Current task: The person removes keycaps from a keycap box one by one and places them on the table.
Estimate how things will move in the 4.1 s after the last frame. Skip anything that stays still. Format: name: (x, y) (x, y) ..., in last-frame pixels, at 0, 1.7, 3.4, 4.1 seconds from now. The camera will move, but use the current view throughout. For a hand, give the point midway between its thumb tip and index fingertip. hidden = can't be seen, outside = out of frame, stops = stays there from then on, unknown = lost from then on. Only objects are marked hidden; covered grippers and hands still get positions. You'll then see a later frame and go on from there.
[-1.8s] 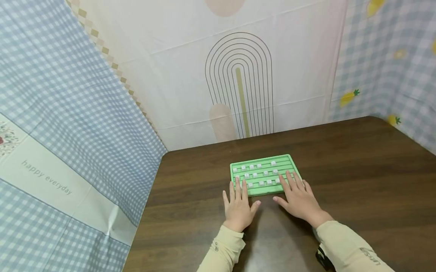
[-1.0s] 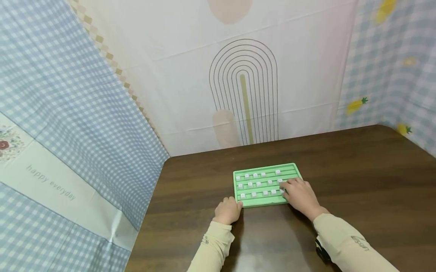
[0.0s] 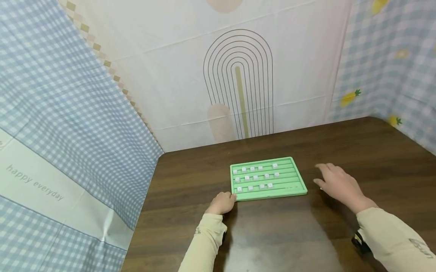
right hand: (314, 176) (313, 176) (328, 172) (250, 187)

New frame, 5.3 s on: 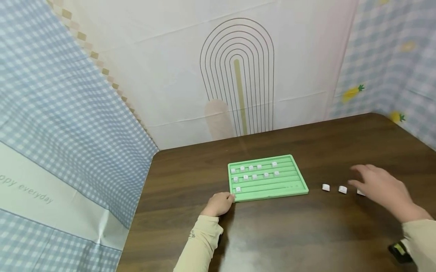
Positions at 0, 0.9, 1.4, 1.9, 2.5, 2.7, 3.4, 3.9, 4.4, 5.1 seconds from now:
white keycap: (238, 190) (236, 190) (315, 181) (314, 183) stops
white keycap: (277, 173) (277, 173) (277, 173) (277, 173) (275, 172) (289, 165) (300, 170) (309, 173) stops
white keycap: (266, 175) (266, 175) (266, 175) (266, 175) (266, 175) (266, 175) (266, 175) (265, 174) (280, 162) (298, 168)
right hand: (339, 175) (241, 187) (312, 182) (293, 172) (277, 172) (288, 165) (302, 168) (266, 173) (281, 163) (302, 164)

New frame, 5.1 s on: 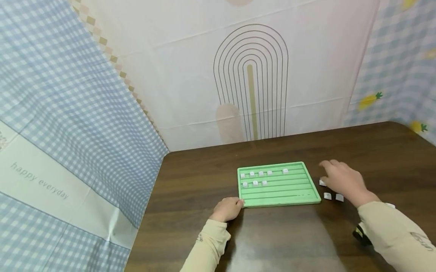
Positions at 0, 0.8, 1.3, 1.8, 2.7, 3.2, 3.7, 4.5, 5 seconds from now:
white keycap: (310, 176) (333, 184) stops
white keycap: (264, 182) (263, 182) hidden hidden (346, 184) stops
white keycap: (255, 183) (255, 183) (255, 183) (255, 183) (258, 179) (354, 176) (359, 186) stops
white keycap: (245, 184) (245, 184) (245, 184) (245, 184) (245, 184) (245, 184) (245, 184) (246, 182) (283, 184)
right hand: (314, 173) (263, 182) unknown

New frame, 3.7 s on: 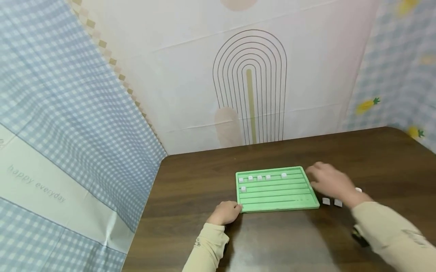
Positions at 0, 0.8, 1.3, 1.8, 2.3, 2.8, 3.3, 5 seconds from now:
white keycap: (243, 189) (245, 187) (281, 189) (321, 191) (371, 194) stops
white keycap: (284, 175) (284, 175) (284, 175) (284, 175) (283, 176) (313, 166) (322, 180) (322, 180)
right hand: (308, 179) (249, 184) unknown

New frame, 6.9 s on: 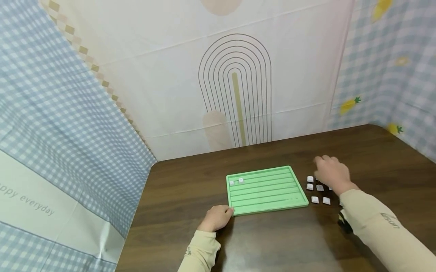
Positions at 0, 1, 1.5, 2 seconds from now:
right hand: (315, 167) (246, 175) unknown

